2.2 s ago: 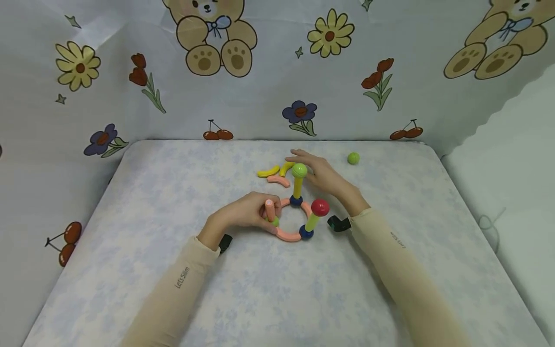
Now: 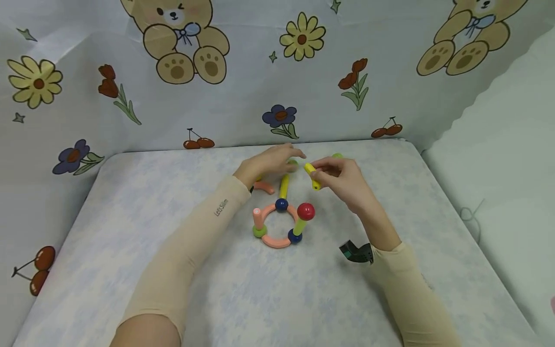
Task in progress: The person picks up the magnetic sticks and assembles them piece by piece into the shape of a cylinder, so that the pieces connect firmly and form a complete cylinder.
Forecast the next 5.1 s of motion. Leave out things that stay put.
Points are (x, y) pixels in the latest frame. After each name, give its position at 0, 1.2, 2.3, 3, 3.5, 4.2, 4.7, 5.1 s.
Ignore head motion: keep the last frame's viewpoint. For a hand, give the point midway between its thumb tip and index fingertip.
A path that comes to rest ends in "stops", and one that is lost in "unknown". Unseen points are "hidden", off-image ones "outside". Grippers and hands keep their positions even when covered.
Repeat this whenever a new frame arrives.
yellow curved magnetic stick: (313, 175) (313, 177) (305, 178) (302, 182) (300, 181) (292, 173) (288, 170) (291, 174)
left hand: (301, 165) (293, 169) (297, 177) (303, 183) (299, 185) (290, 177) (286, 174) (289, 180)
right hand: (315, 170) (313, 173) (306, 175) (301, 175) (297, 195) (300, 185) (309, 186) (308, 195)

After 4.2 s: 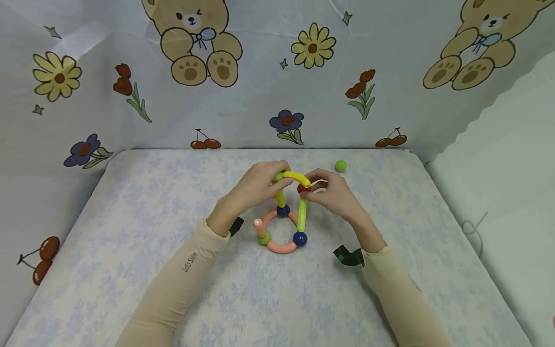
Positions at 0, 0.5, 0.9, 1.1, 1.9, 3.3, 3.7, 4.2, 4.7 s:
magnetic stick frame with pink ring base: (284, 220) (285, 217) (286, 220) (285, 220) (295, 202) (297, 201) (298, 202) (297, 202) (300, 197)
yellow curved magnetic stick: (297, 176) (294, 173) (297, 177) (296, 176) (300, 166) (302, 167) (302, 166) (300, 167) (296, 162)
green magnetic ball: (341, 166) (341, 166) (341, 166) (341, 166) (341, 166) (341, 166) (341, 166) (343, 177) (319, 198)
left hand: (295, 181) (292, 177) (294, 183) (291, 183) (290, 176) (275, 188) (286, 194) (288, 205) (291, 204)
right hand: (305, 189) (314, 190) (312, 199) (310, 202) (317, 185) (320, 198) (341, 166) (345, 175) (320, 197)

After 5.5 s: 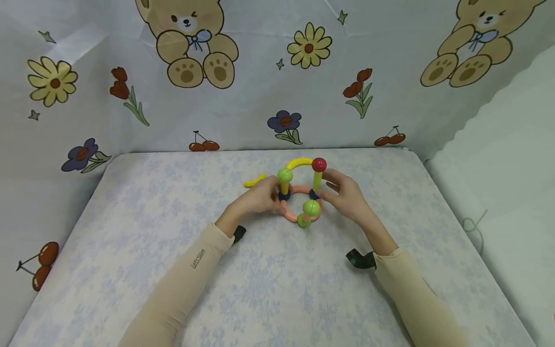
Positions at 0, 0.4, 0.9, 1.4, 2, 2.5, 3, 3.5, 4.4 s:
pink curved magnetic stick: hidden hidden (262, 197) (272, 189) (285, 189) stops
green magnetic ball: (311, 208) (309, 209) (308, 209) (309, 209) (306, 231) (290, 280) (294, 278) (300, 270) (303, 251)
left hand: (291, 202) (291, 196) (268, 190) (280, 189) (291, 189) stops
right hand: (322, 181) (320, 192) (320, 193) (321, 193) (322, 193) (294, 268) (294, 284) (300, 274) (306, 257)

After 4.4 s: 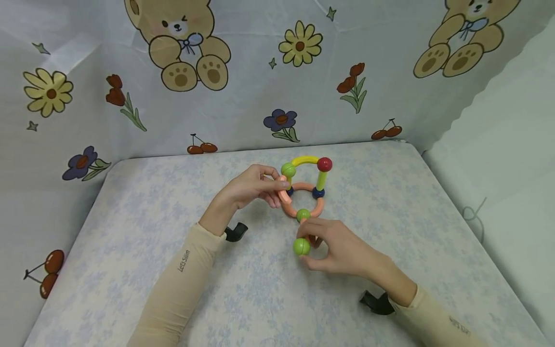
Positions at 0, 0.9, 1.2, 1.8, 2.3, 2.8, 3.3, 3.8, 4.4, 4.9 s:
yellow curved magnetic stick: (305, 160) (305, 160) (305, 156) (303, 156) (286, 159) (286, 175) (283, 174) (283, 189) stops
pink curved magnetic stick: (284, 191) (287, 190) (290, 187) (288, 188) (302, 192) (320, 192) (318, 192) (321, 198) stops
green magnetic ball: (302, 247) (304, 201) (308, 199) (306, 199) (323, 189) (334, 177) (332, 177) stops
left hand: (289, 188) (292, 187) (295, 184) (294, 182) (291, 193) (296, 204) (294, 172) (296, 175) (293, 178) (291, 178)
right hand: (305, 253) (305, 206) (306, 201) (308, 215) (317, 208) (328, 196) (324, 195) (323, 199) stops

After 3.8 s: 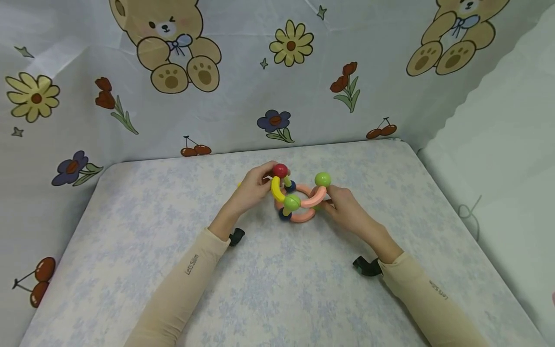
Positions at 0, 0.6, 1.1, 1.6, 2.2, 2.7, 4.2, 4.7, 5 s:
yellow curved magnetic stick: (277, 190) (281, 191) (278, 190) (277, 194) (276, 192) (273, 187) (306, 190) (306, 194) (305, 196)
yellow curved magnetic stick: (241, 185) (241, 185) (241, 185) (241, 185) (241, 185) (241, 185) (252, 185) (264, 170) (270, 172)
pink curved magnetic stick: (316, 199) (320, 198) (318, 197) (318, 197) (316, 195) (313, 185) (314, 159) (309, 160) (308, 161)
green magnetic ball: (323, 180) (323, 179) (323, 177) (319, 177) (318, 176) (311, 167) (295, 153) (290, 157) (289, 159)
left hand: (289, 176) (287, 179) (284, 180) (285, 199) (285, 203) (281, 198) (256, 188) (268, 164) (274, 166)
right hand: (318, 200) (316, 203) (316, 203) (313, 200) (314, 202) (304, 218) (317, 198) stops

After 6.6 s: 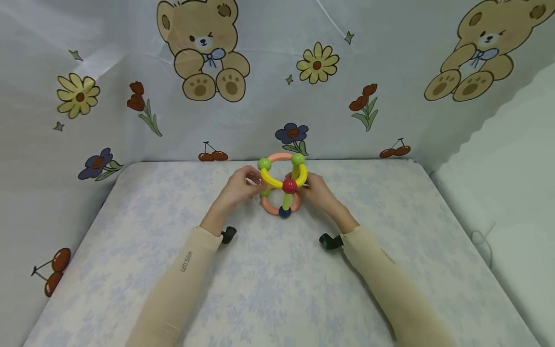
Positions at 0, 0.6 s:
yellow curved magnetic stick: (303, 175) (302, 162)
left hand: (268, 183) (272, 198)
right hand: (293, 182) (302, 201)

